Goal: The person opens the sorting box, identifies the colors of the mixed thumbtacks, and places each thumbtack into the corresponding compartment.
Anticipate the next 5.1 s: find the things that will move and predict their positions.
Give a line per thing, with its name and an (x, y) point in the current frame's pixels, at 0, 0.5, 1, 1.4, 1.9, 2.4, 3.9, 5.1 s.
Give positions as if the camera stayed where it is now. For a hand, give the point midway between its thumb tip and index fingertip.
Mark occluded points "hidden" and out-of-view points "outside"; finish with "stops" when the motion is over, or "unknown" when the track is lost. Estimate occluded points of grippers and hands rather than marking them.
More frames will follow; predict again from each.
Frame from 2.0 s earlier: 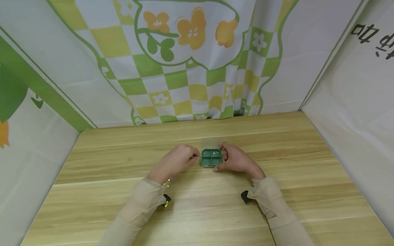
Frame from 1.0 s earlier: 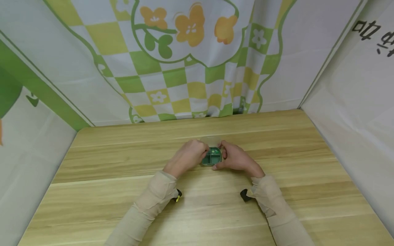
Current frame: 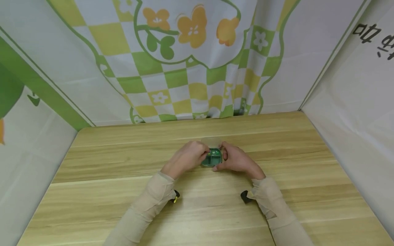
left hand: (201, 154) (194, 155) (174, 161) (161, 176) (157, 183) (159, 182) (187, 160) (200, 150)

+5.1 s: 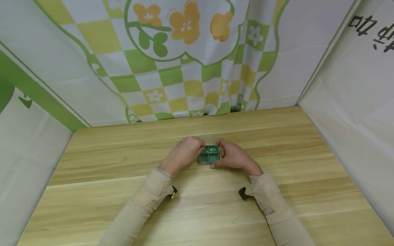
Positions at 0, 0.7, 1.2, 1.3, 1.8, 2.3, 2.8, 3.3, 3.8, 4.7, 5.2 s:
left hand: (197, 148) (196, 150) (192, 153) (188, 157) (169, 170) (167, 176) (165, 177) (165, 177) (166, 176) (175, 165) (185, 159)

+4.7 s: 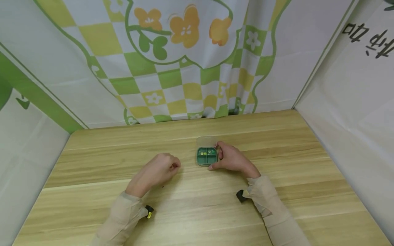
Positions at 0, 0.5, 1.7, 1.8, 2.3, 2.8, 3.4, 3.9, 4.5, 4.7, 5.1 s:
left hand: (173, 167) (184, 161) (199, 160) (199, 160) (198, 160) (197, 161) (180, 161) (167, 166) (160, 170) (159, 171) (163, 168)

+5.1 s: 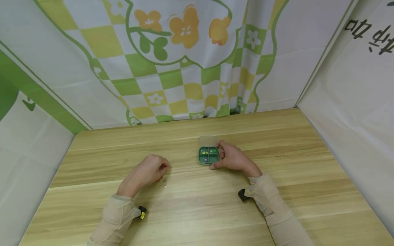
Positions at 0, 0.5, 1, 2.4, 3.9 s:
purple thumbtack: (167, 170) hidden hidden (204, 155) (205, 158)
left hand: (164, 167) (169, 163) (176, 158) (198, 155) (189, 159)

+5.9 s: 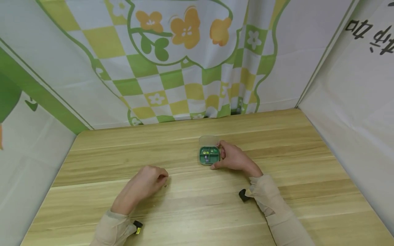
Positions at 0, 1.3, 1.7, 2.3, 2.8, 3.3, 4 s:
purple thumbtack with gold pin: (167, 178) hidden hidden (204, 157) (204, 158) stops
left hand: (162, 177) (191, 157) (198, 156) (199, 155) (199, 155) (198, 155) (192, 159)

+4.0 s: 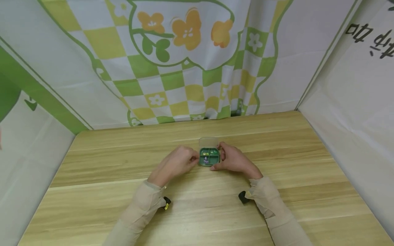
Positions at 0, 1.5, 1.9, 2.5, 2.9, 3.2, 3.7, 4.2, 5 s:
thumbtack with gold pin: (166, 187) (165, 185) (166, 185) (169, 181) (175, 176) (181, 169) (195, 159) (202, 155) (204, 157)
left hand: (192, 160) (161, 183) (161, 183) (163, 181) (169, 176) (175, 169) (189, 158) (196, 156) (198, 156)

